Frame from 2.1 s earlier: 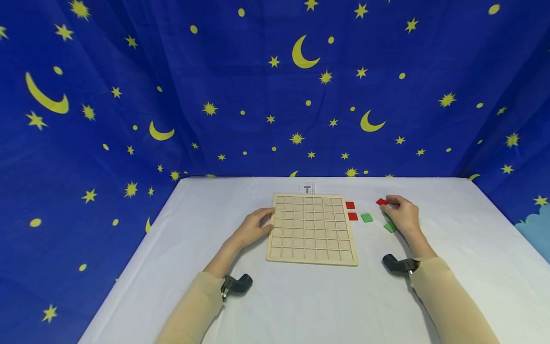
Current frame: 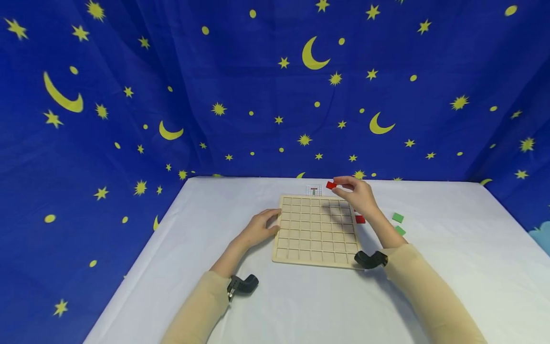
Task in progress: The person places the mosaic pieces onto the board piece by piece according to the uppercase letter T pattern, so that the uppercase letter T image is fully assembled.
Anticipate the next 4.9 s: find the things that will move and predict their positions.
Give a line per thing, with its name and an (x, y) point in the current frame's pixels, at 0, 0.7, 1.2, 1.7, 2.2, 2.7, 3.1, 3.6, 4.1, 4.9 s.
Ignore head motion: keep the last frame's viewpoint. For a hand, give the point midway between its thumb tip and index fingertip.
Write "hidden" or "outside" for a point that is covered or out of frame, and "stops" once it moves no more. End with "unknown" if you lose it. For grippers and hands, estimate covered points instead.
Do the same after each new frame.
red square mosaic tile: (331, 185) (313, 192) (308, 197) (307, 206) stops
right hand: (331, 185) (313, 192) (308, 197) (307, 205) (306, 206) (305, 208) (306, 204) (314, 187) (351, 183) (362, 200)

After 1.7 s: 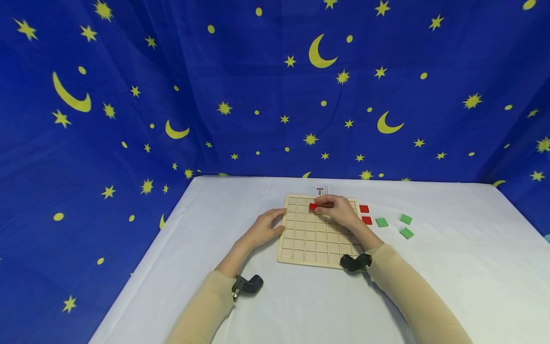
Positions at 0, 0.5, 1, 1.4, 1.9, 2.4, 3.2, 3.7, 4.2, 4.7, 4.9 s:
right hand: (313, 206) (312, 206) (310, 208) (311, 205) (320, 188) (358, 184) (369, 200) (367, 206) stops

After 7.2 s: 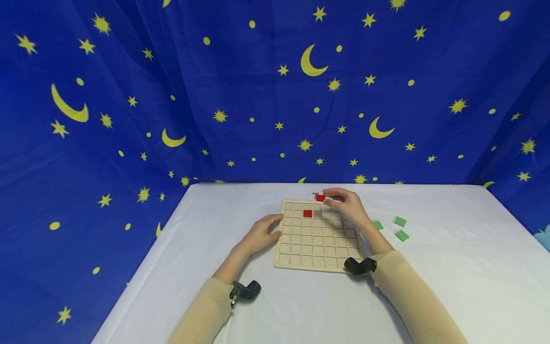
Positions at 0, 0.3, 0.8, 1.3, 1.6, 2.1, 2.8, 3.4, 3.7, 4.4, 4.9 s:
red square mosaic tile: (320, 198) (319, 202) (318, 212) stops
right hand: (322, 197) (320, 201) (317, 210) (317, 211) (317, 212) (316, 212) (327, 191) (357, 193) (366, 201) (368, 217) (365, 220)

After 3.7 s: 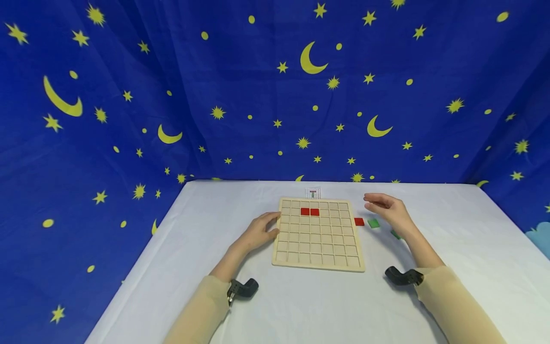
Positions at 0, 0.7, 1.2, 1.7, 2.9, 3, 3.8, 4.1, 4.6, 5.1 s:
red square mosaic tile: (359, 222) (359, 222) (359, 222) (359, 222) (353, 202) (349, 201) (329, 200) (327, 203) (324, 210) (325, 213)
right hand: (363, 200) (365, 215) (362, 219) (361, 220) (355, 202) (351, 201) (330, 199) (329, 202) (325, 209) (325, 211)

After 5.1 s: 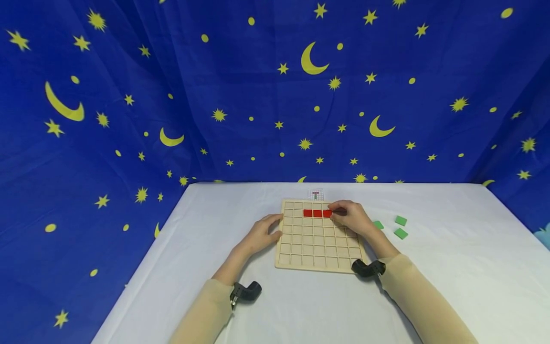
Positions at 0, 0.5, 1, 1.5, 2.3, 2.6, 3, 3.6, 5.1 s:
green square mosaic tile: (400, 221) (400, 221) (400, 221) (400, 221) (400, 221) (401, 221) (405, 214) (396, 197) (329, 197)
right hand: (328, 212) (327, 208) (349, 191) (393, 196) (404, 219) (404, 220) (407, 212) (398, 196) (331, 196)

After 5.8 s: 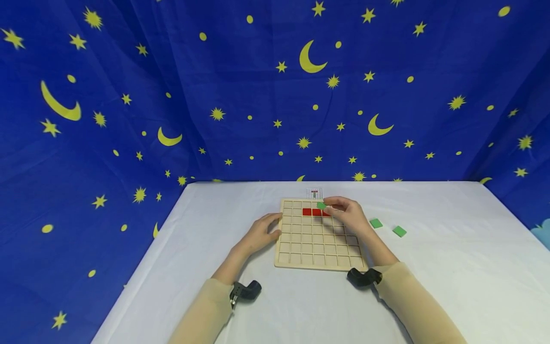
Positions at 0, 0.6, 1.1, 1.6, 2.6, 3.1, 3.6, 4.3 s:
green square mosaic tile: (321, 205) (318, 217) (318, 219) stops
right hand: (322, 204) (318, 216) (318, 219) (317, 219) (317, 219) (317, 219) (317, 219) (333, 202)

